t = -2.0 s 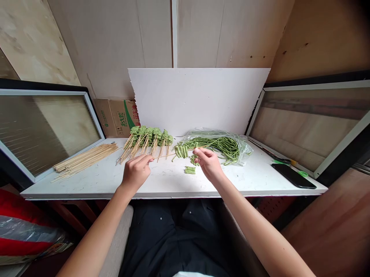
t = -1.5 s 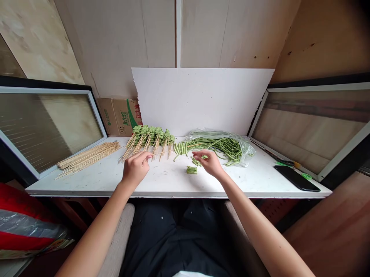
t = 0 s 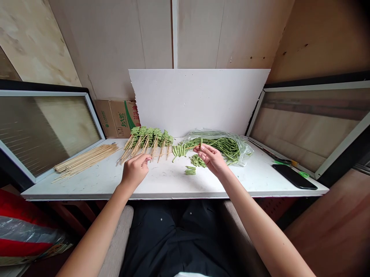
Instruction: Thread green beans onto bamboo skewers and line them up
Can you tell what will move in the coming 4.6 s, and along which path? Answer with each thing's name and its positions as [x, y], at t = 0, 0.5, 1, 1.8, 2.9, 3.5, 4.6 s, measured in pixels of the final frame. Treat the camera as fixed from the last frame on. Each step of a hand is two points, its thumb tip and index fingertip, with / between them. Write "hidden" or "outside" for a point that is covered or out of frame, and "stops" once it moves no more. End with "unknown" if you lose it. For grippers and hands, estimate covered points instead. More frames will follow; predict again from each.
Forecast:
cut green bean piece: [201, 143] [201, 143] [202, 144] [202, 145] [200, 146] [189, 155] [185, 151]
right hand: [201, 146]/[200, 145] [201, 147]/[200, 146] [201, 147]/[199, 146] [201, 148]/[201, 147] [198, 148]/[197, 151] [188, 156]/[188, 157] [196, 167]/[192, 169]

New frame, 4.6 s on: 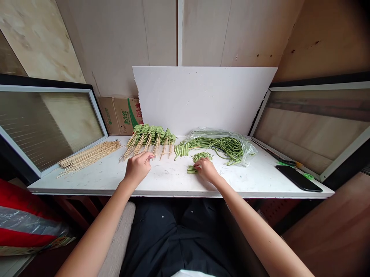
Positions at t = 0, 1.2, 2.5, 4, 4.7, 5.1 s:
cut green bean piece: [193, 167] [209, 142] [204, 145] [202, 148] [189, 149] [189, 149]
right hand: [198, 166]/[195, 168] [209, 145]/[205, 144] [204, 147]/[200, 146] [202, 147]/[200, 150] [194, 154]/[191, 153] [196, 168]/[194, 169]

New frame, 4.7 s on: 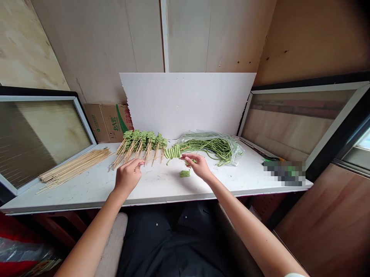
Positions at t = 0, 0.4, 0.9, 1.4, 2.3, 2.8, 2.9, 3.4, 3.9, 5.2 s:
cut green bean piece: [185, 171] [185, 171] [188, 159] [192, 150] [191, 149] [190, 149] [190, 149] [190, 150] [183, 155] [182, 153]
cut green bean piece: hidden hidden hidden hidden hidden hidden hidden [184, 172] [184, 172] [193, 148]
right hand: [184, 157]/[181, 157] [187, 170]/[186, 172] [187, 157]/[187, 158] [193, 149]/[190, 149] [193, 148]/[190, 150] [192, 150]/[189, 149] [192, 150]/[190, 150] [189, 151]/[189, 153] [183, 155]/[183, 158] [195, 150]/[192, 149]

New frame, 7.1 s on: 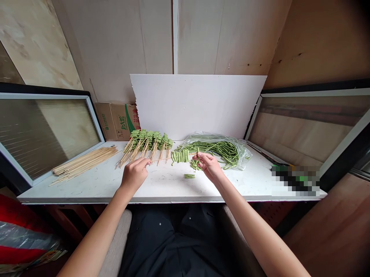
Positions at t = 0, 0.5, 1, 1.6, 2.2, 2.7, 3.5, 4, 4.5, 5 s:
cut green bean piece: [198, 152] [192, 158] [186, 153] [187, 153] [190, 154] [191, 154] [189, 155] [187, 154] [188, 156] hidden
cut green bean piece: [190, 175] [190, 175] [189, 174] [193, 162] [199, 151] [200, 151] [198, 152] [196, 152] [195, 153] [190, 153]
right hand: [198, 153]/[197, 156] [191, 156]/[194, 162] [186, 173]/[189, 173] [191, 160]/[192, 162] [200, 151]/[196, 151] [200, 151]/[197, 151] [198, 153]/[196, 156] [196, 152]/[194, 153] [194, 153]/[194, 157] [192, 154]/[191, 154]

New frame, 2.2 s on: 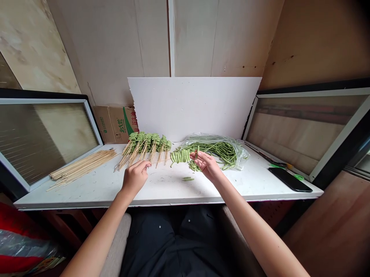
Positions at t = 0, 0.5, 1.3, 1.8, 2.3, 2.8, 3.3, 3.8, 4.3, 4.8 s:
cut green bean piece: [197, 152] [198, 152] [196, 153] [194, 153] [193, 154] [188, 155] stops
cut green bean piece: [188, 178] [188, 178] [188, 178] [188, 178] [188, 178] [188, 178] [187, 178] [194, 160] [194, 156] [194, 156]
left hand: [142, 167]/[151, 166] [143, 168]/[151, 166] [137, 169]/[148, 166] [135, 167]/[145, 165] [134, 168]/[146, 166] [137, 167]/[147, 165] stops
right hand: [198, 153]/[194, 152] [198, 153]/[195, 152] [196, 154]/[194, 158] [194, 153]/[192, 154] [192, 155]/[192, 159] [191, 155]/[189, 156] [184, 179]/[186, 179] [191, 160]/[192, 161] [195, 155]/[193, 156] [196, 155]/[193, 156]

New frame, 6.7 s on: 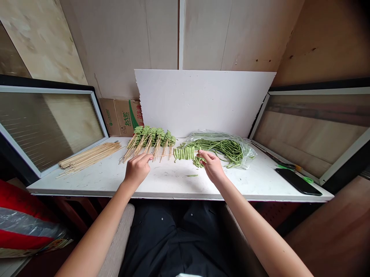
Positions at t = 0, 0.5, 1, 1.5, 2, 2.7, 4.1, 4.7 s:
cut green bean piece: [199, 152] [196, 155] [191, 148] [191, 150] [192, 151] [194, 154] [194, 154] hidden
cut green bean piece: [192, 175] [192, 175] [192, 175] [192, 174] [197, 157] [198, 153] [200, 153] [196, 154]
right hand: [199, 151]/[198, 152] [198, 152]/[197, 155] [188, 167]/[187, 167] [193, 174]/[193, 176] [199, 157]/[198, 159] [199, 154]/[198, 155] [200, 152]/[199, 153] [197, 153]/[196, 155]

